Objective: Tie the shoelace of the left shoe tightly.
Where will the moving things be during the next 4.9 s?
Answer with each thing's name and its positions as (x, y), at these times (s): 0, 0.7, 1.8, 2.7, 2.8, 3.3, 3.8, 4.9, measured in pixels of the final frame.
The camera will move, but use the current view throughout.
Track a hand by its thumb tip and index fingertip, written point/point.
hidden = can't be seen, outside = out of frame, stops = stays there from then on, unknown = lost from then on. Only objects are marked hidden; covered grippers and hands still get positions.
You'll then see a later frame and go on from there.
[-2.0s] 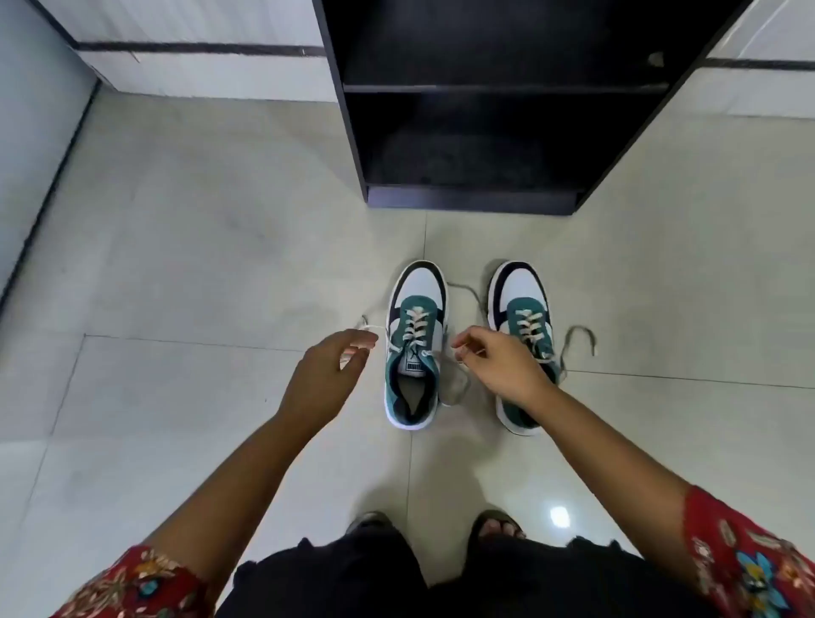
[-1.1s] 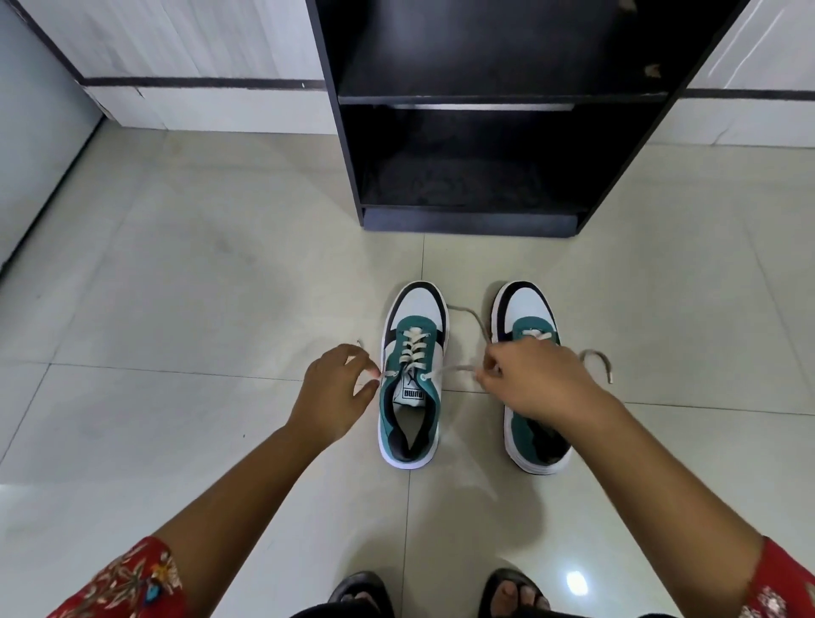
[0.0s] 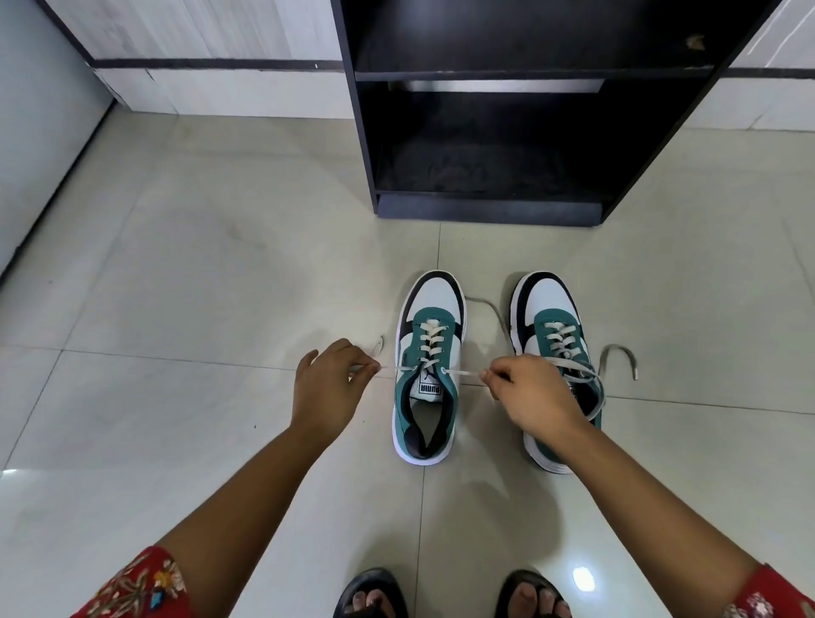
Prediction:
left hand: (375, 359)/(373, 369) (393, 351)/(411, 372) (437, 320)/(449, 318) (377, 302)/(353, 334) (360, 311)/(339, 341) (405, 369)/(409, 358) (386, 383)/(402, 356) (383, 360)/(395, 380)
right hand: (483, 370)/(499, 397) (454, 369)/(453, 395) (428, 328)/(432, 347) (497, 308)/(493, 327) (516, 317)/(542, 343) (436, 370)/(448, 368) (464, 390)/(458, 371) (462, 377)/(463, 397)

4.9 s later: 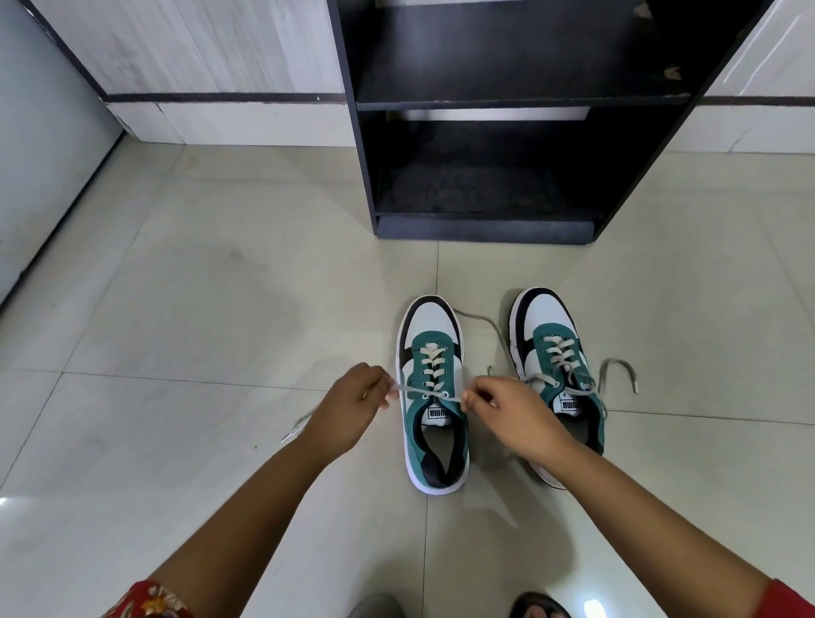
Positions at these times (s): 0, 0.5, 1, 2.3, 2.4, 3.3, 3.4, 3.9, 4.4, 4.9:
white, teal and black left sneaker: (433, 394) (433, 394) (433, 394) (433, 394) (433, 394) (433, 394) (433, 394) (433, 394) (433, 394) (418, 378)
left hand: (385, 376)/(397, 396) (416, 359)/(436, 363) (433, 369)/(437, 373) (419, 373)/(403, 372) (425, 378)/(412, 379) (395, 376)/(397, 386) (398, 382)/(401, 392) (381, 355)/(378, 390) (378, 361)/(386, 388) (377, 347)/(404, 364)
right hand: (464, 392)/(465, 412) (452, 365)/(428, 357) (444, 372)/(439, 365) (437, 374)/(443, 394) (424, 388)/(437, 385) (481, 380)/(486, 409) (480, 380)/(482, 405) (478, 369)/(489, 398) (470, 385)/(482, 403) (422, 420)/(438, 366)

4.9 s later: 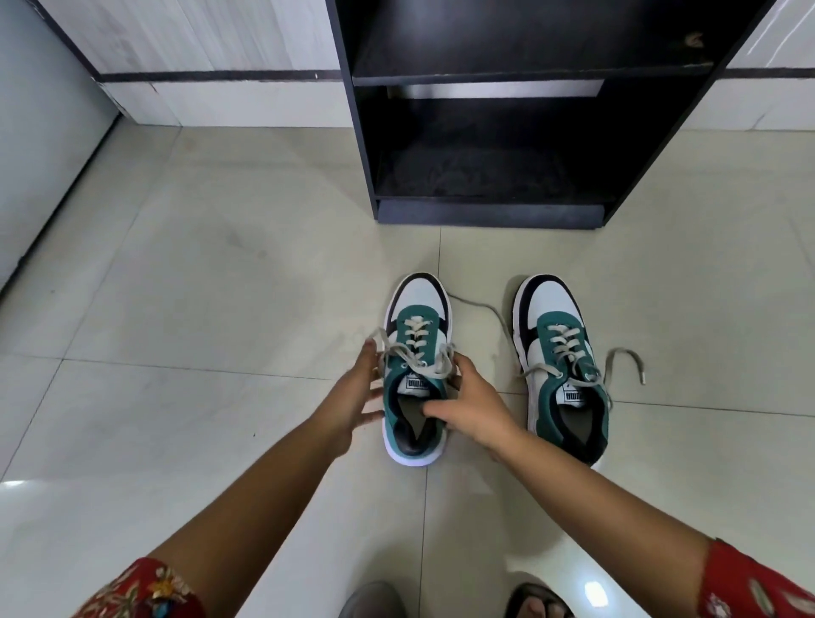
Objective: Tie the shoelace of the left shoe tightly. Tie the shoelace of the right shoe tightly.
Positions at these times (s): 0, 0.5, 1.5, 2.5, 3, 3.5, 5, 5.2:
white, teal and black left sneaker: (416, 368) (416, 352) stops
left hand: (374, 336)/(402, 353) (447, 342)/(456, 320) (512, 368)/(511, 364) (486, 362)/(480, 371) (509, 363)/(508, 346) (545, 352)/(523, 370) (542, 337)/(533, 337) (545, 341)/(532, 345)
right hand: (420, 410)/(438, 355) (588, 370)/(580, 352) (583, 390)/(580, 391) (595, 402)/(611, 434) (606, 398)/(605, 397) (565, 370)/(574, 392) (559, 383)/(550, 376) (556, 386)/(553, 353)

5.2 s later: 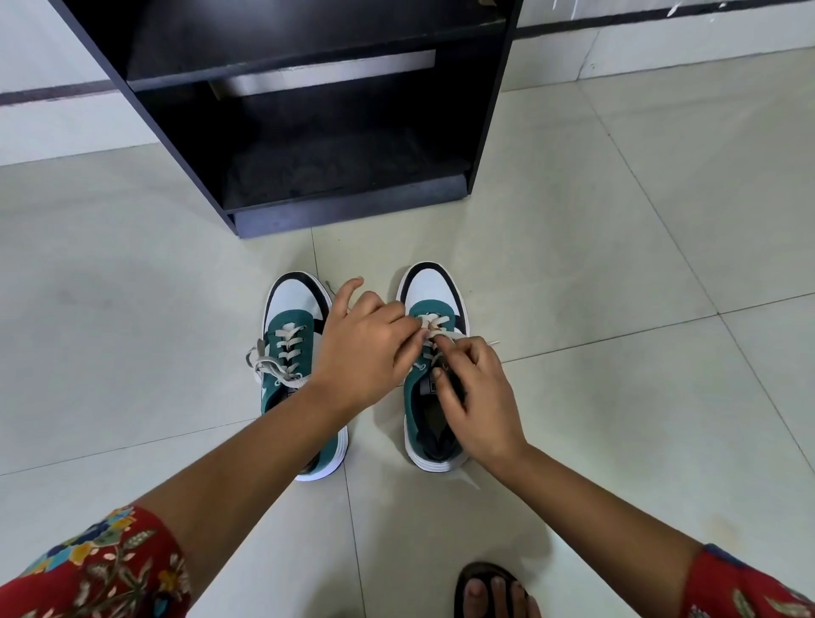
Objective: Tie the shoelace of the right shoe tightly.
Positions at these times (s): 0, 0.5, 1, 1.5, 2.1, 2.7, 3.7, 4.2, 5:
left hand: (418, 326)/(410, 333) (394, 317)/(369, 345) (356, 303)/(335, 337) (405, 355)/(421, 344) (413, 361)/(414, 355) (411, 363)/(407, 363) (399, 322)/(408, 338) (416, 333)/(436, 331) (432, 339)/(428, 334)
right hand: (440, 368)/(433, 335) (472, 337)/(465, 345) (512, 295)/(536, 327) (443, 362)/(454, 365) (465, 370)/(463, 366) (451, 366)/(457, 370) (470, 326)/(463, 345) (448, 335)/(440, 329) (452, 329)/(447, 333)

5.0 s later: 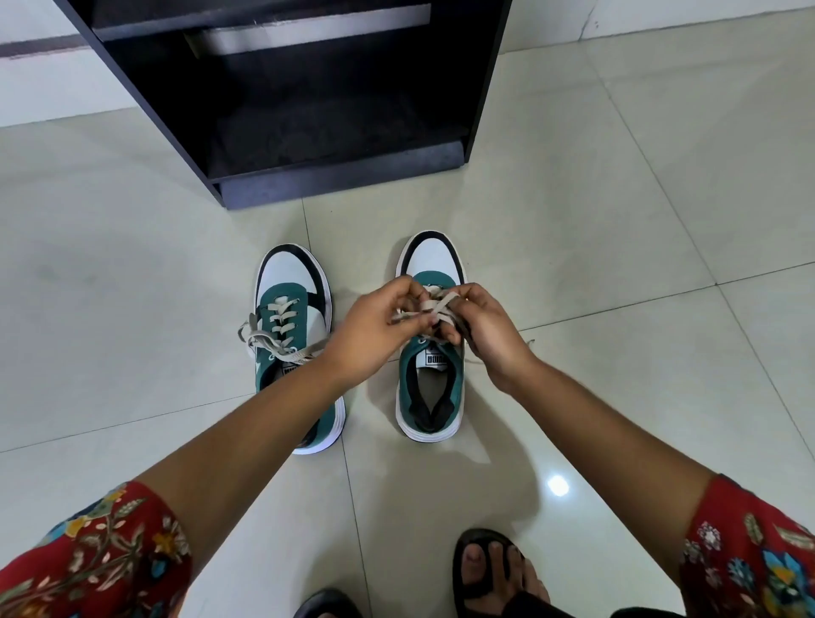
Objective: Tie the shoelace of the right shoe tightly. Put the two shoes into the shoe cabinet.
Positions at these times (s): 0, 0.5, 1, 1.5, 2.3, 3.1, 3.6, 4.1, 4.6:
white, teal and black left sneaker: (293, 344) (293, 344) (293, 344) (293, 344) (293, 344) (286, 353) (179, 94) hidden hidden
white, teal and black right sneaker: (430, 336) (429, 334) (429, 335) (432, 335) (430, 340) (417, 337) (377, 110) hidden hidden
left hand: (430, 309)/(425, 304) (420, 308)/(419, 305) (418, 310)/(408, 312) (384, 299)/(381, 306) (382, 321)/(375, 323) (326, 441)/(299, 434) (261, 287)/(159, 280) unknown
right hand: (450, 299)/(445, 302) (448, 305)/(447, 298) (436, 331)/(445, 346) (475, 316)/(481, 334) (474, 332)/(486, 349) (421, 414)/(445, 404) (396, 268)/(449, 268) unknown

